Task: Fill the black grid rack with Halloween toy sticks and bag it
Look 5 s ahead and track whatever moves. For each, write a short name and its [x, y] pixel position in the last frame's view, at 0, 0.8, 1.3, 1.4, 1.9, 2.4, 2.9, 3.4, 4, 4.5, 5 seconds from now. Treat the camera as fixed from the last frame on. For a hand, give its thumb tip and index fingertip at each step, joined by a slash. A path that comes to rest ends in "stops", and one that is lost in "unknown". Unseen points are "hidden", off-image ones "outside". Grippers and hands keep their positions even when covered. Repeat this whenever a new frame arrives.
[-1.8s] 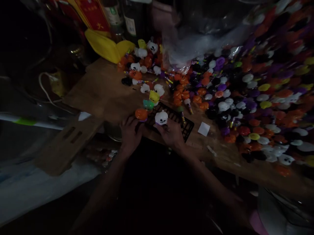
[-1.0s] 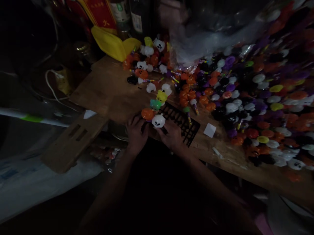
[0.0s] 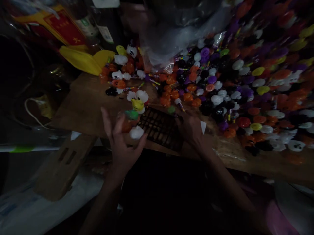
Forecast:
white skull toy stick: [136, 133] [139, 132] [134, 133] [136, 133] [137, 136] [137, 139] [138, 142] hidden hidden hidden hidden
orange pumpkin toy stick: hidden [152, 117] [143, 116] [142, 121] [142, 124] [149, 125] [143, 130] [140, 125] hidden hidden hidden
orange pumpkin toy stick: hidden hidden hidden hidden hidden hidden hidden [173, 114] [173, 115] [159, 116] [156, 114]
left hand: [144, 134]/[126, 112] [145, 133]/[121, 111] [145, 134]/[122, 110] [145, 134]/[123, 110] [149, 134]/[129, 107] [154, 119]/[148, 99] [147, 127]/[141, 104] [151, 126]/[145, 104] [147, 121]/[149, 109] stops
right hand: [176, 119]/[173, 115] [149, 127]/[144, 125] [142, 126]/[142, 127] [141, 127]/[144, 127] [143, 131]/[146, 130] unknown

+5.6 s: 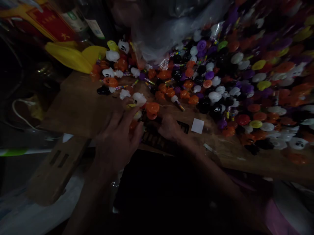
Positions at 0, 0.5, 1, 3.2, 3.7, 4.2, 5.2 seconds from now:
orange pumpkin toy stick: [152, 110] [153, 113] [149, 114] [144, 114] stops
white skull stick with purple collar: hidden hidden hidden [168, 112] [165, 101] [154, 102] [151, 103]
white ghost toy stick: hidden hidden hidden hidden [158, 171] [156, 162] [165, 149]
right hand: [148, 121]/[144, 117] [148, 121]/[146, 118] [147, 122]/[146, 122] [175, 125]/[173, 117] [165, 114]/[162, 112] [152, 111]/[150, 109] [176, 112]/[172, 109]

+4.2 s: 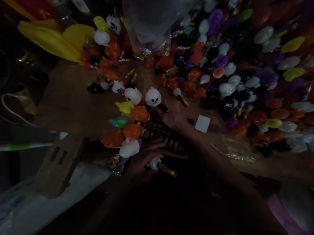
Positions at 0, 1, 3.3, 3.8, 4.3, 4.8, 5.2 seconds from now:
white ghost toy stick: [156, 164] [166, 152] hidden hidden hidden hidden hidden
orange pumpkin toy stick: hidden hidden hidden hidden [86, 33] [55, 96] [40, 60]
left hand: [159, 163]/[163, 158] [173, 158]/[172, 150] [120, 70]/[119, 67] [137, 57]/[133, 59] [103, 39]/[106, 51] [87, 101]/[79, 102] [72, 53]/[65, 54]
right hand: [152, 107]/[150, 104] [179, 111]/[174, 106] [143, 57]/[143, 57] [143, 48]/[149, 52] [189, 115]/[183, 108] [196, 129]/[188, 119] [195, 124]/[189, 116]

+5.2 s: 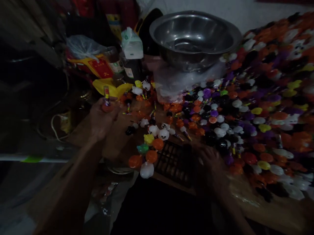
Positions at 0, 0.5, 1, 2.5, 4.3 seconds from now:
orange pumpkin toy stick: [107, 106] [142, 143] [184, 189] [191, 164] hidden
white ghost stick with black collar: hidden hidden hidden [226, 139] [195, 163]
right hand: [196, 158]/[192, 150] [232, 159]/[229, 156] [240, 169]/[234, 157] [227, 145]/[223, 137] [205, 170]/[199, 169]

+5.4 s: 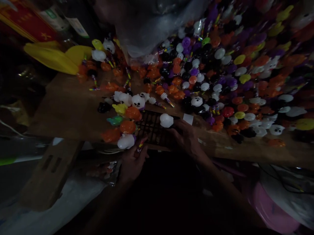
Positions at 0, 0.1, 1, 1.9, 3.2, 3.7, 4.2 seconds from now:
orange pumpkin toy stick: [138, 150] [139, 151] [141, 155] [142, 156] [145, 165] [147, 155] [164, 133]
white ghost stick with black collar: [166, 121] [163, 122] [171, 126] [156, 126] [168, 111] [167, 115] [167, 115]
left hand: [146, 146]/[146, 138] [147, 146]/[147, 138] [143, 149]/[146, 136] [140, 155]/[145, 143] [145, 149]/[151, 150] [141, 140]/[150, 136] unknown
right hand: [169, 129]/[168, 126] [170, 129]/[170, 126] [171, 131]/[169, 132] [144, 136]/[148, 139] [169, 128]/[169, 129] [160, 150]/[150, 146] [158, 140]/[157, 141]

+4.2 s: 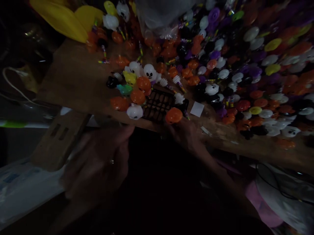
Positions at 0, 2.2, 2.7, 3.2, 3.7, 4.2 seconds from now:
orange pumpkin toy stick: [173, 117] [149, 114] [148, 120] [144, 115] [149, 114] [147, 115]
orange toy stick with white collar: [176, 78] [176, 78] [176, 78] [176, 78] [176, 78] [183, 79]
right hand: [166, 123]/[165, 123] [185, 113]/[188, 115] [163, 105]/[161, 105] [151, 107]/[146, 111] [180, 89]/[174, 88] [183, 88]/[179, 89]

